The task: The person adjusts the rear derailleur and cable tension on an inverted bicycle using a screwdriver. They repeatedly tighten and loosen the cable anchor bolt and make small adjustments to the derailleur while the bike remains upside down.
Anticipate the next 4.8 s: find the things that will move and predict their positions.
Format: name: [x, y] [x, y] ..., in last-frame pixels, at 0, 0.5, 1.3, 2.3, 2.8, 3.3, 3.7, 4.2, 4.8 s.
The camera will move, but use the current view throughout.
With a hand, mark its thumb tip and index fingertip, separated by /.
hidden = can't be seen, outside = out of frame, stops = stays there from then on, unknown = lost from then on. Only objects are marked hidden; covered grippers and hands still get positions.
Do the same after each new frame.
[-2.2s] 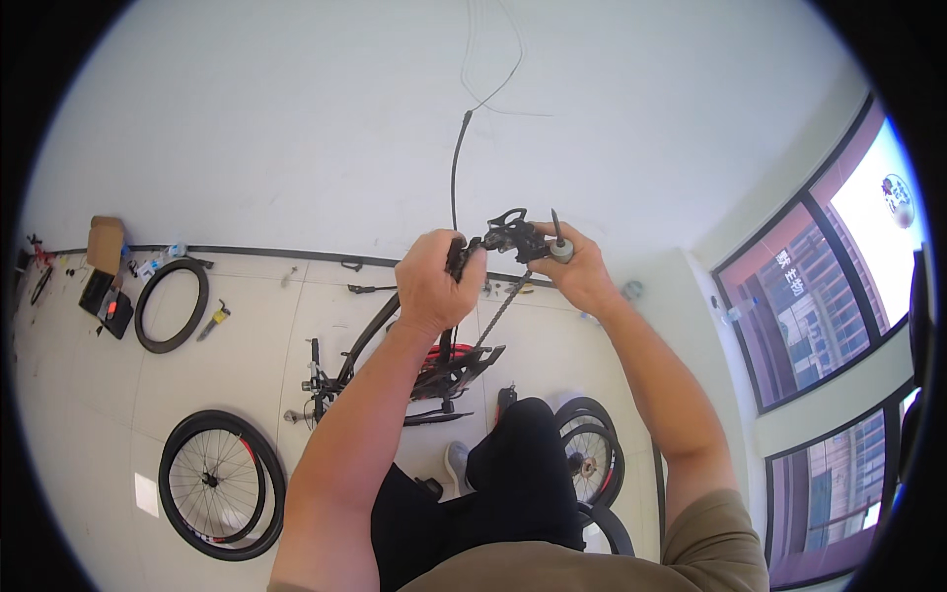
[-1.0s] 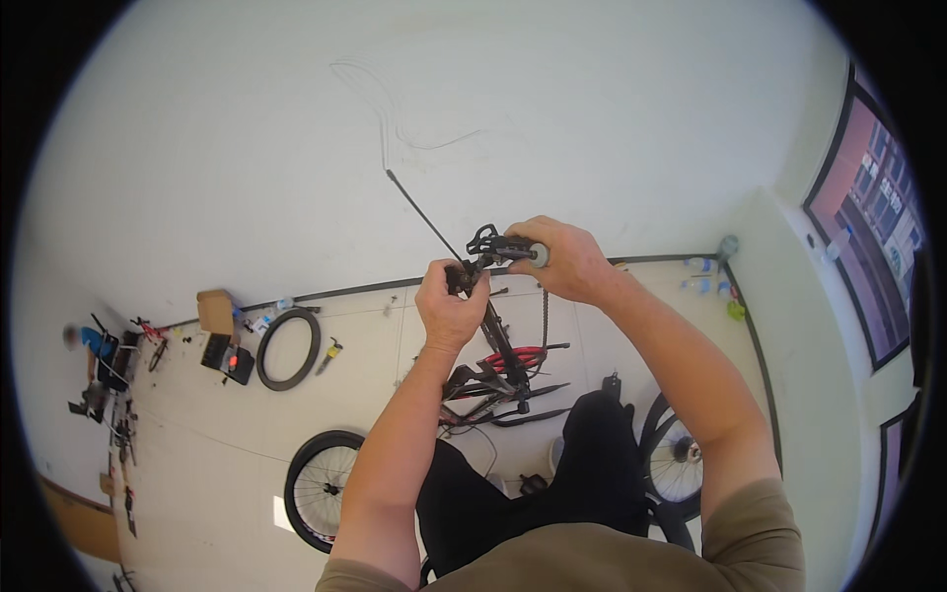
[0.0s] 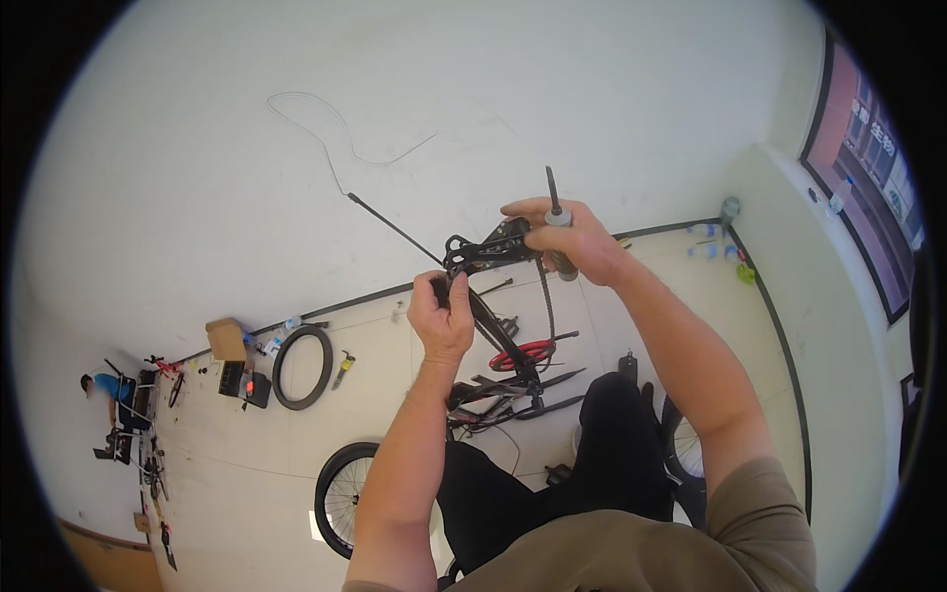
grey-handled screwdriver: [559, 225] [537, 197] [549, 211] [542, 196] [540, 192] [538, 190] [529, 187] [536, 192] [540, 189]
black and red bicycle frame: [518, 373] [509, 374] [506, 376] [495, 377] stops
left hand: [461, 275]/[448, 281] [473, 273]/[458, 279] [477, 274]/[461, 282] [484, 270]/[466, 277] stops
right hand: [531, 242]/[508, 219] [511, 224]/[518, 226] [535, 238]/[515, 230] [531, 224]/[533, 221] [525, 217]/[528, 219] [532, 220]/[530, 218] [523, 220]/[528, 215] [532, 222]/[529, 223] [536, 221]/[533, 223]

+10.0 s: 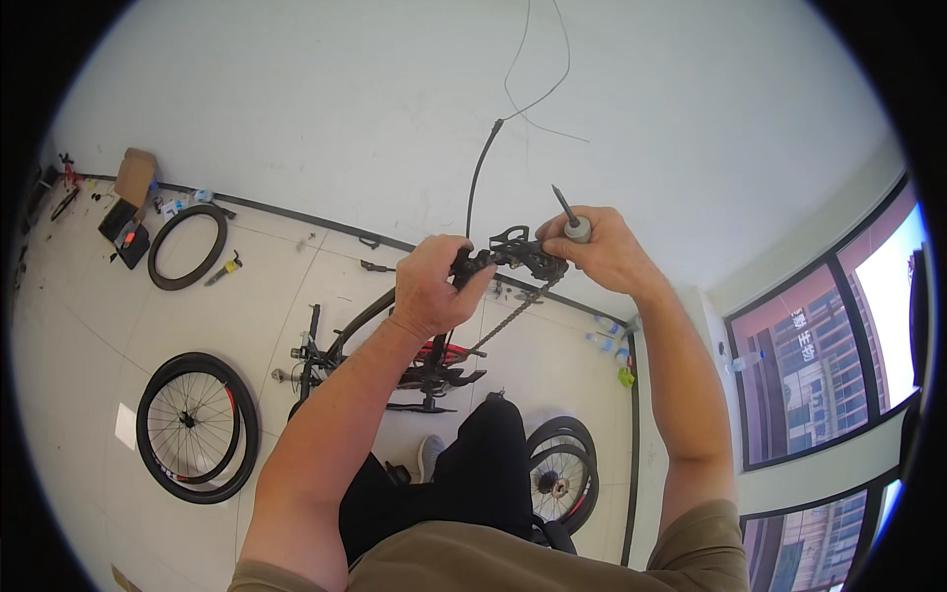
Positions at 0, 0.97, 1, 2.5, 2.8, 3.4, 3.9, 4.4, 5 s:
grey-handled screwdriver: [577, 228] [478, 456] [475, 458] [467, 438] [460, 443] [466, 434] [466, 430] [457, 403] [447, 382]
black and red bicycle frame: [432, 366] [458, 362] [459, 365] [458, 357] [461, 359] [463, 364] [458, 369] [454, 367] [465, 363]
left hand: [485, 265]/[470, 250] [450, 246]/[441, 220] [447, 239]/[440, 214] [428, 251]/[410, 256] [450, 249]/[419, 261] [455, 258]/[424, 265] [464, 273]/[433, 270] [473, 280]/[442, 275] [459, 277]/[427, 275]
right hand: [553, 246]/[552, 241] [472, 434]/[468, 435] [472, 435]/[469, 437] [469, 439]/[462, 425] [458, 451]/[451, 436] [472, 443]/[458, 425] [474, 443]/[462, 418] [460, 413]/[457, 399] [446, 393]/[452, 378]

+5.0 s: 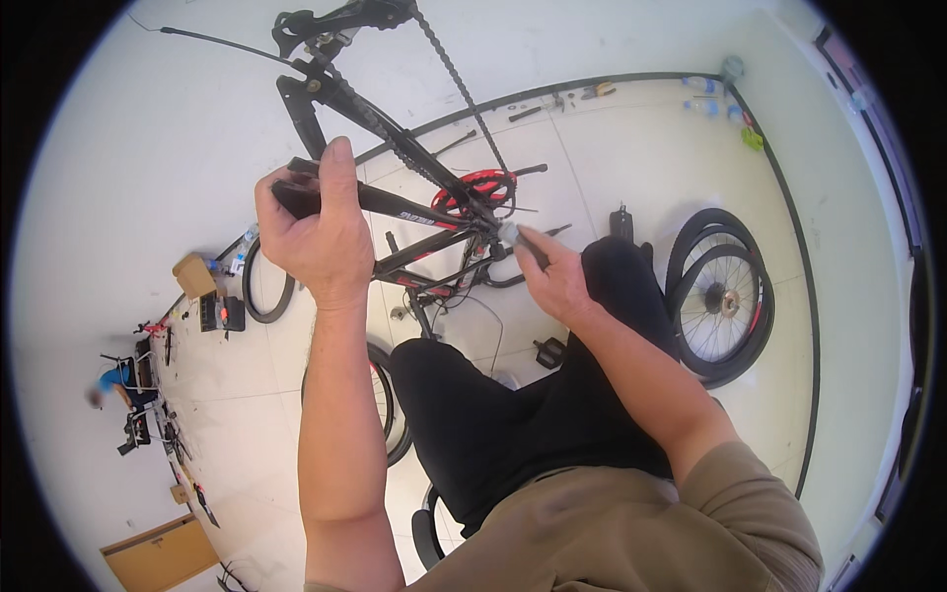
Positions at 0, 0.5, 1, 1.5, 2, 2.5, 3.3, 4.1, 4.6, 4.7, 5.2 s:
grey-handled screwdriver: [515, 237] [533, 233] [513, 216] [539, 211] [535, 211] [538, 222] [544, 212] [546, 210] [534, 216] [547, 210] [546, 213]
right hand: [518, 251]/[520, 229] [535, 251]/[539, 231] [539, 223]/[534, 210] [566, 210]/[552, 208] [556, 214]/[549, 217] [561, 218]/[556, 225] [569, 204]/[566, 218] [575, 199]/[566, 213] [565, 203]/[556, 217] stops

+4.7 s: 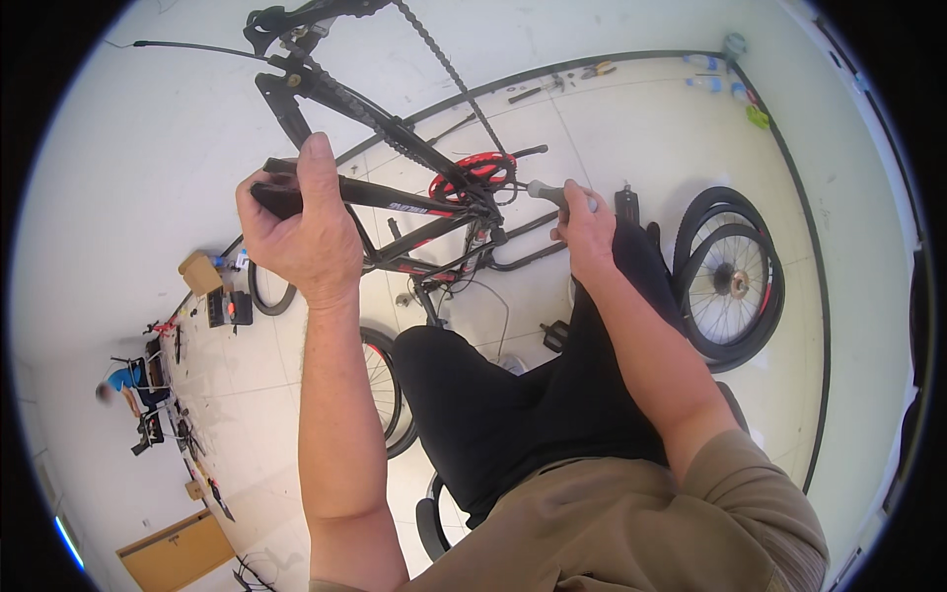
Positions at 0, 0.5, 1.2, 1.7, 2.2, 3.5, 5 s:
grey-handled screwdriver: [546, 192] [545, 195] [531, 204] [530, 205] [541, 200] [544, 188] [531, 200]
black and red bicycle frame: [444, 210] [443, 210] [442, 210] [441, 210] [440, 211] [441, 211] [466, 210]

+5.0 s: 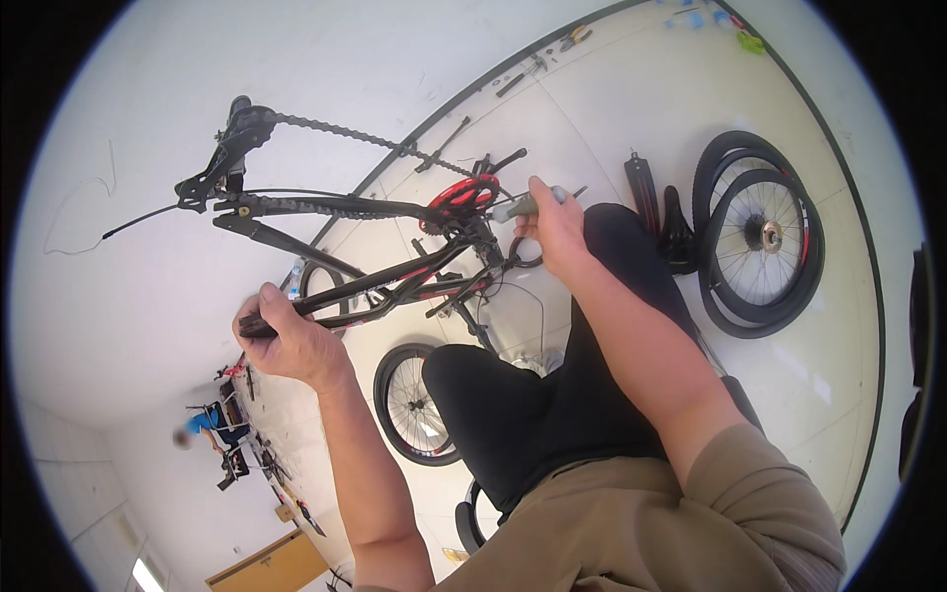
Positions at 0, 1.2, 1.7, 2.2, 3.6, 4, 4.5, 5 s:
grey-handled screwdriver: [519, 207] [508, 210] [526, 202] [524, 205] [531, 200] [527, 198] [524, 209] [525, 237]
black and red bicycle frame: [436, 252] [407, 274] [405, 275] [402, 275] [403, 263] [401, 262] [397, 261] [393, 257]
left hand: [264, 286]/[263, 298] [271, 283]/[274, 300] [274, 282]/[277, 300] [276, 285]/[274, 299] [264, 259]/[265, 275] [261, 258]/[263, 274] [261, 246]/[263, 264] [271, 200]/[274, 224]
right hand: [533, 179]/[531, 196] [529, 177]/[524, 191] [540, 172]/[544, 187] [547, 171]/[546, 188] [553, 171]/[550, 179] [554, 168]/[549, 180] [551, 187]/[547, 193] [540, 235]/[536, 230]

